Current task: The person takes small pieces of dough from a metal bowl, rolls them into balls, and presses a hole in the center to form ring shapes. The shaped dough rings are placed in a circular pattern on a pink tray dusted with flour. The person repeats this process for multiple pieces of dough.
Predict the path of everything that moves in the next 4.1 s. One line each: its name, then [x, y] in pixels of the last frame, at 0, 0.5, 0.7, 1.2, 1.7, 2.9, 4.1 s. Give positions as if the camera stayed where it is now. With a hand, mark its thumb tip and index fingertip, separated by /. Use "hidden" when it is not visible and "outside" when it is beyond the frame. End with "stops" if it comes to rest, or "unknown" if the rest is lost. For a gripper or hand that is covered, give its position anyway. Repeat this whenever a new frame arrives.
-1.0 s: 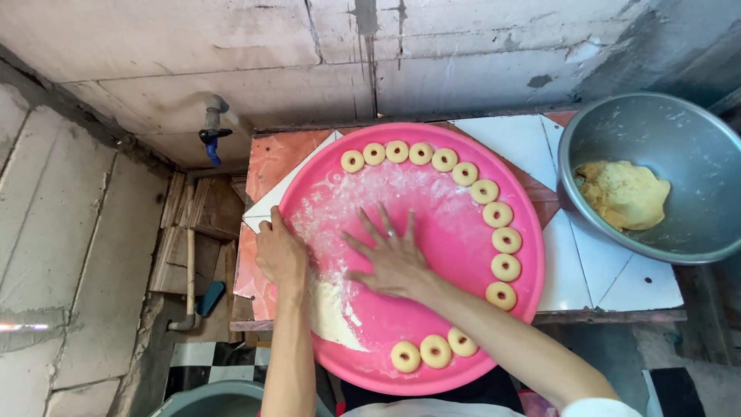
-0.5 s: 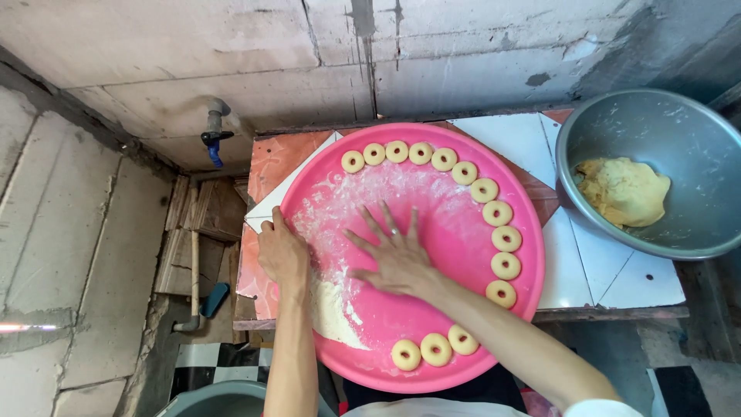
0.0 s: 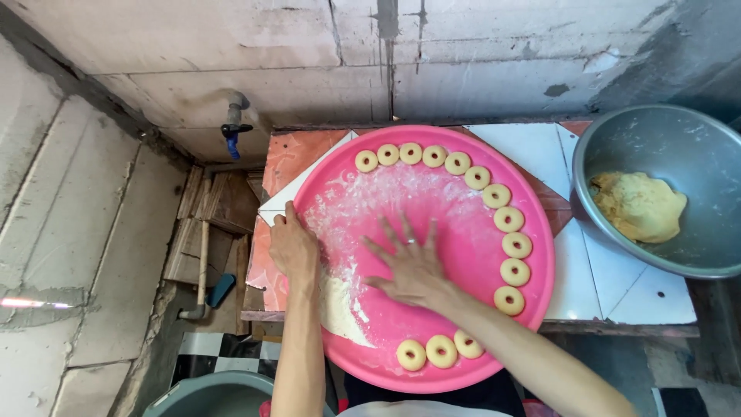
right hand: [361, 280]/[360, 237] [384, 275]/[384, 233] [358, 258]/[356, 218] [345, 278]/[343, 239] [360, 287]/[357, 243] [349, 269]/[347, 224] [361, 238]/[361, 196]

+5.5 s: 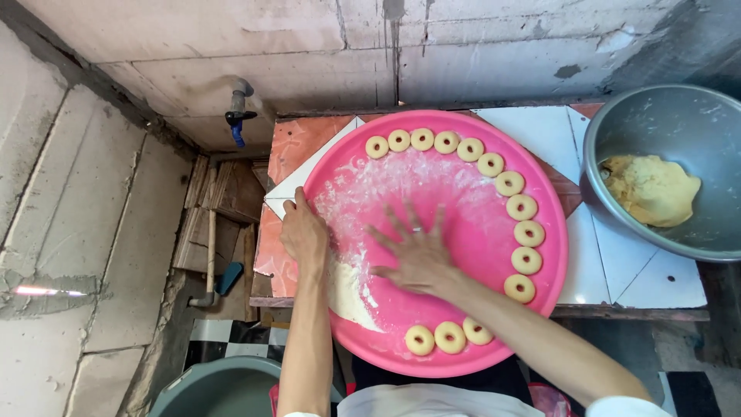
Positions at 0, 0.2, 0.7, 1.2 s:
right hand: [368, 270]/[366, 226] [382, 225]/[382, 183] [371, 233]/[369, 191] [354, 250]/[355, 207]

